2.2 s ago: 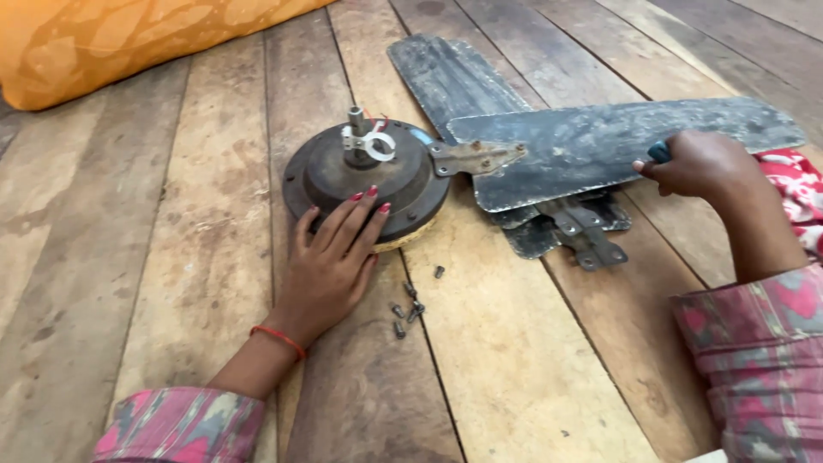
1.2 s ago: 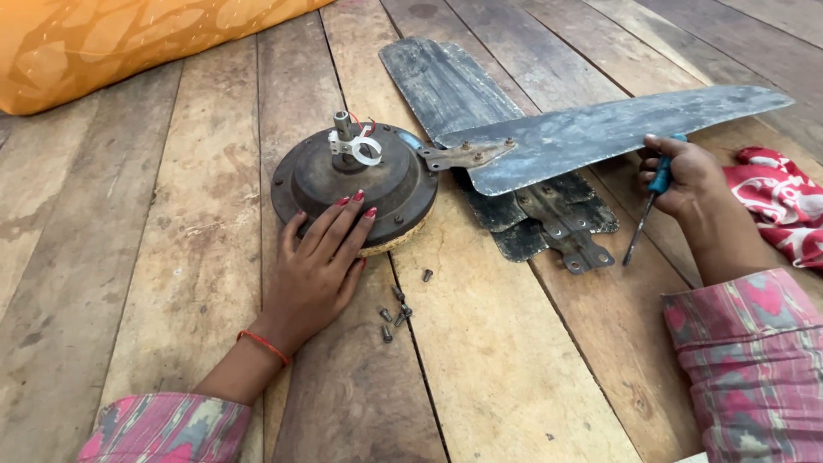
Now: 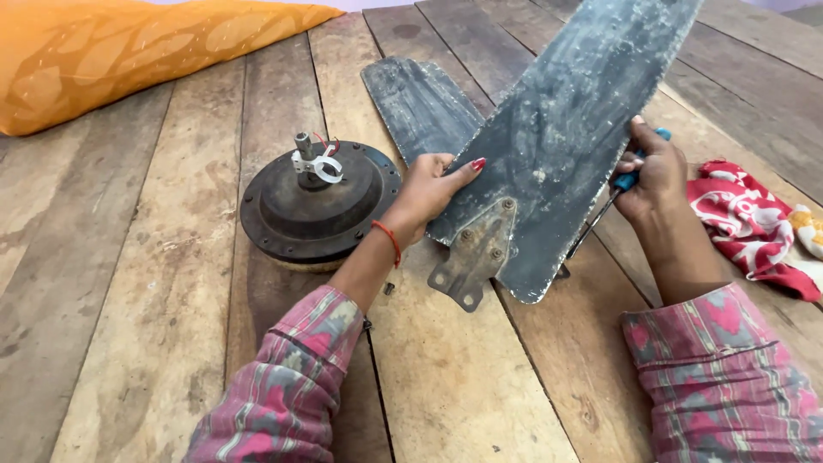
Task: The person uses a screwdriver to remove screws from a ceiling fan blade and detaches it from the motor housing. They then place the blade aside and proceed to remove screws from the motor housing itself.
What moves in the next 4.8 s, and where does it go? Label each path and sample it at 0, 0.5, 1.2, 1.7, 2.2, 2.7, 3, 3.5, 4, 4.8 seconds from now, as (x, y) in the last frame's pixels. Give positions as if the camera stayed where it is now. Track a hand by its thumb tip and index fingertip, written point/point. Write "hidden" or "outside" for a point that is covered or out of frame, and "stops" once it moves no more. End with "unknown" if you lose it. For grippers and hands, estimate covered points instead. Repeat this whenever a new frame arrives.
dark metal fan blade with bracket: (572, 129) (482, 105) (489, 136) (491, 141) (478, 143) stops
blue-handled screwdriver: (619, 190) (603, 211) (615, 220) (616, 221) (637, 207) (563, 209) (487, 227) (431, 261) (413, 241) (413, 234)
small metal screw: (359, 235) (359, 235) (359, 235) (359, 235) (359, 235) (359, 235) (359, 235) (367, 239) stops
left hand: (480, 164)/(465, 184) (454, 150)/(448, 175) (481, 167)/(470, 194) (495, 183)/(468, 186) (380, 201)/(391, 199) (310, 249)/(303, 219) (335, 296)/(311, 238) (340, 304)/(311, 239) (343, 303)/(316, 238) (347, 304)/(322, 238)
right hand: (638, 117)/(635, 121) (557, 170)/(557, 155) (570, 187)/(566, 181) (574, 179)/(585, 165) (613, 140)/(625, 125) (586, 158)/(615, 126) (485, 180)/(504, 158) (399, 261)/(408, 245) (378, 247)/(401, 227) (387, 246)/(396, 225)

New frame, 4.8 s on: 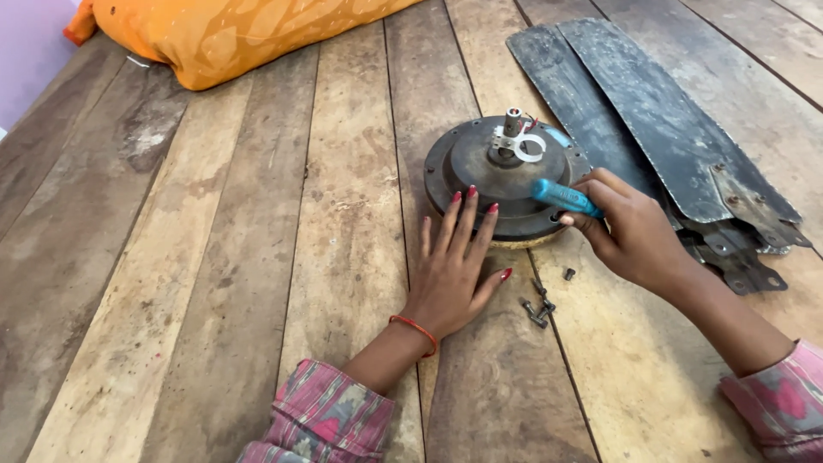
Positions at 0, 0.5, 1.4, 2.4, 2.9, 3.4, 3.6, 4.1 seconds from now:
blue-handled screwdriver: (595, 211) (586, 288) (592, 282) (569, 304) (593, 269) (600, 262) (594, 257) (574, 259)
left hand: (508, 273)/(494, 208) (506, 271)/(494, 208) (546, 334)/(528, 233) (542, 330)/(520, 229) (538, 308)/(512, 222) (513, 273)/(485, 204) (473, 228)/(424, 178) (432, 178)/(417, 152)
right hand: (565, 220)/(574, 201) (583, 302)/(571, 275) (560, 293)/(554, 272) (564, 309)/(534, 290) (575, 277)/(564, 251) (582, 265)/(576, 239) (576, 261)/(569, 233) (577, 262)/(561, 216)

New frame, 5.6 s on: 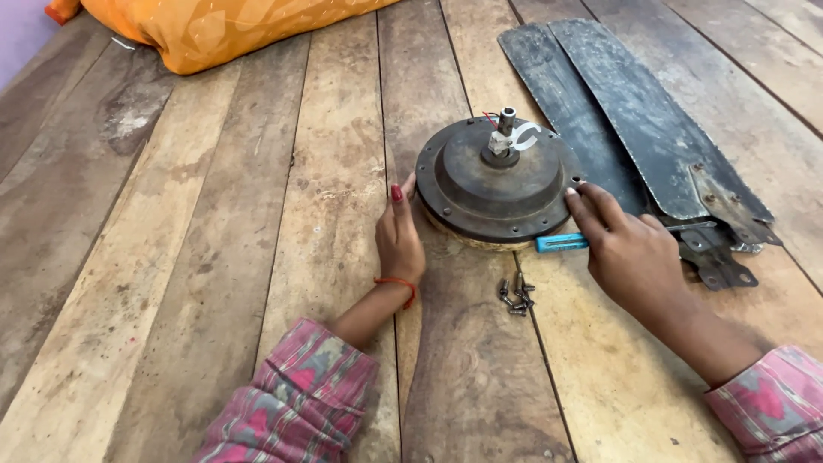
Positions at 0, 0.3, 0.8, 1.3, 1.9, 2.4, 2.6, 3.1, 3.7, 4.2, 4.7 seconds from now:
blue-handled screwdriver: (586, 240) (591, 239) (603, 247) (653, 115) (504, 122) (505, 126) (505, 127) (488, 120) (475, 135) (471, 140) (460, 135)
left hand: (395, 188)/(411, 174) (393, 195)/(411, 177) (424, 195)/(402, 174) (431, 192)/(402, 173) stops
right hand: (603, 235)/(570, 190) (609, 236)/(573, 190) (601, 233)/(575, 203) (623, 103)/(623, 111) (480, 119)/(486, 125) (477, 122)/(482, 128) (478, 128)/(481, 131) (480, 127)/(522, 42) (473, 129)/(506, 55) (463, 89)/(495, 67) (470, 91)/(469, 62)

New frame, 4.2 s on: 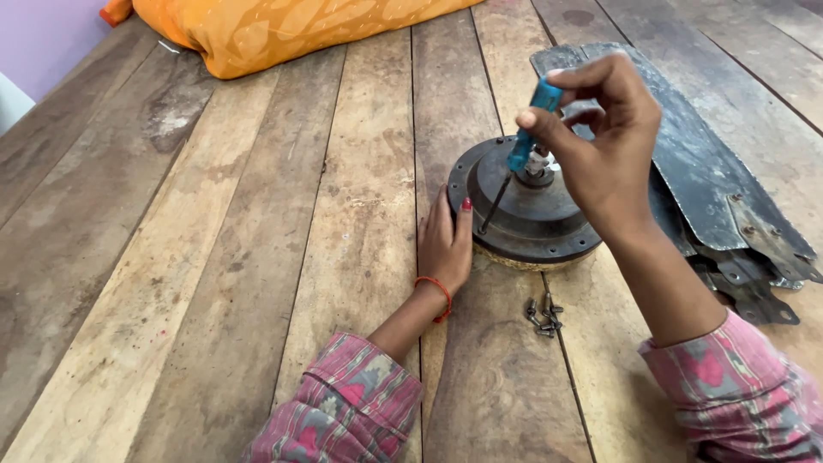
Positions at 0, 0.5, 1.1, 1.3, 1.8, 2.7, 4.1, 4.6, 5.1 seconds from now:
blue-handled screwdriver: (518, 158) (509, 153) (509, 151) (514, 153) (514, 153) (515, 133) (508, 217) (505, 219) (571, 248)
right hand: (514, 108)/(548, 88) (523, 110)/(525, 82) (530, 111)/(534, 79) (511, 98)/(540, 62) (514, 101)/(533, 71) (534, 100)/(563, 23) (482, 235)/(482, 206) (480, 226)/(490, 212) (532, 259)/(538, 242)

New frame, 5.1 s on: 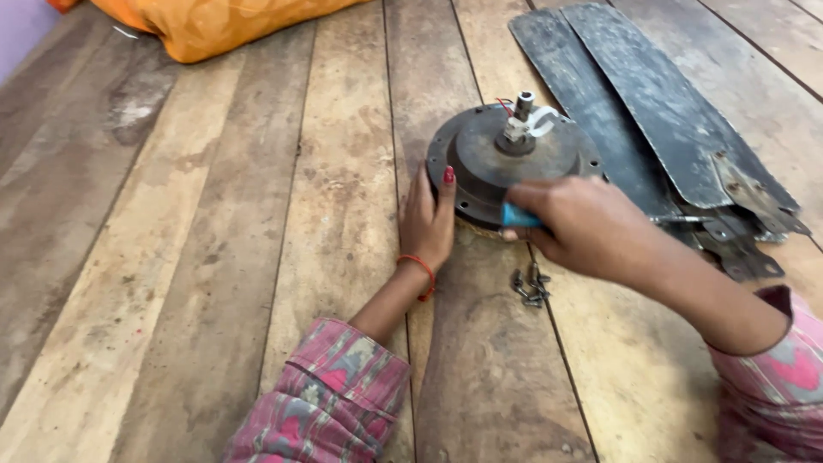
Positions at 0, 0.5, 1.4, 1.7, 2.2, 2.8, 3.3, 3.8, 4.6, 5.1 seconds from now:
blue-handled screwdriver: (559, 217) (591, 282) (634, 231) (619, 239) (513, 248) (538, 237) (511, 214) (716, 102) (682, 101) (659, 99)
round black fan motor housing: (514, 167) (516, 166) (518, 165) (518, 172) (518, 187) (506, 173) stops
small metal screw: hidden hidden hidden hidden (596, 163) (596, 163) (596, 163) (596, 163) (607, 172) (617, 171)
left hand: (449, 175)/(423, 158) (452, 175)/(425, 156) (523, 231)/(459, 143) (495, 197)/(438, 134) (412, 167)/(393, 148) (415, 163)/(407, 142) (423, 167)/(413, 150) (441, 173)/(415, 149) stops
right hand: (520, 231)/(525, 213) (558, 295)/(537, 274) (590, 217)/(575, 187) (566, 218)/(551, 211) (467, 250)/(467, 240) (489, 242)/(490, 235) (457, 230)/(464, 215) outside/(743, 83) outside/(697, 66) (638, 54)/outside

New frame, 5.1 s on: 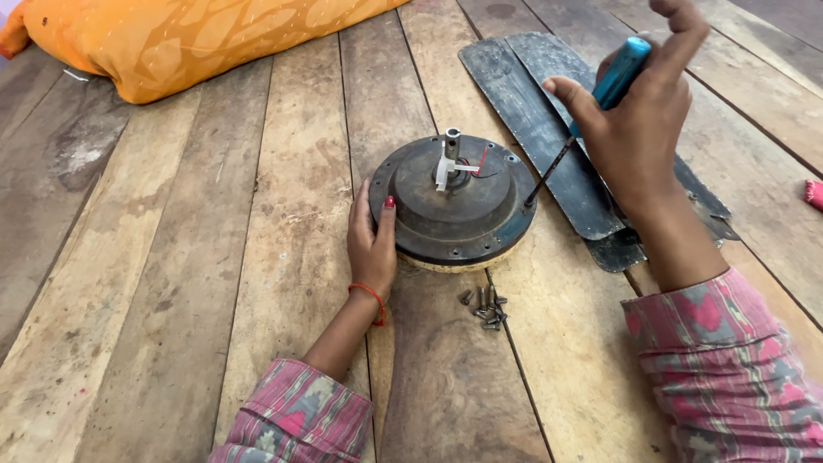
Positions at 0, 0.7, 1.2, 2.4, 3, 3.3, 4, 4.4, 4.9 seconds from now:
blue-handled screwdriver: (579, 126) (574, 119) (566, 114) (574, 115) (570, 112) (567, 117) (564, 116) (555, 125) (572, 175)
right hand: (556, 85)/(646, 30) (564, 86)/(638, 13) (579, 88)/(600, 32) (594, 65)/(630, 11) (589, 62)/(603, 26) (575, 67)/(594, 28) (555, 88)/(583, 20) (558, 96)/(555, 34) (527, 204)/(535, 189)

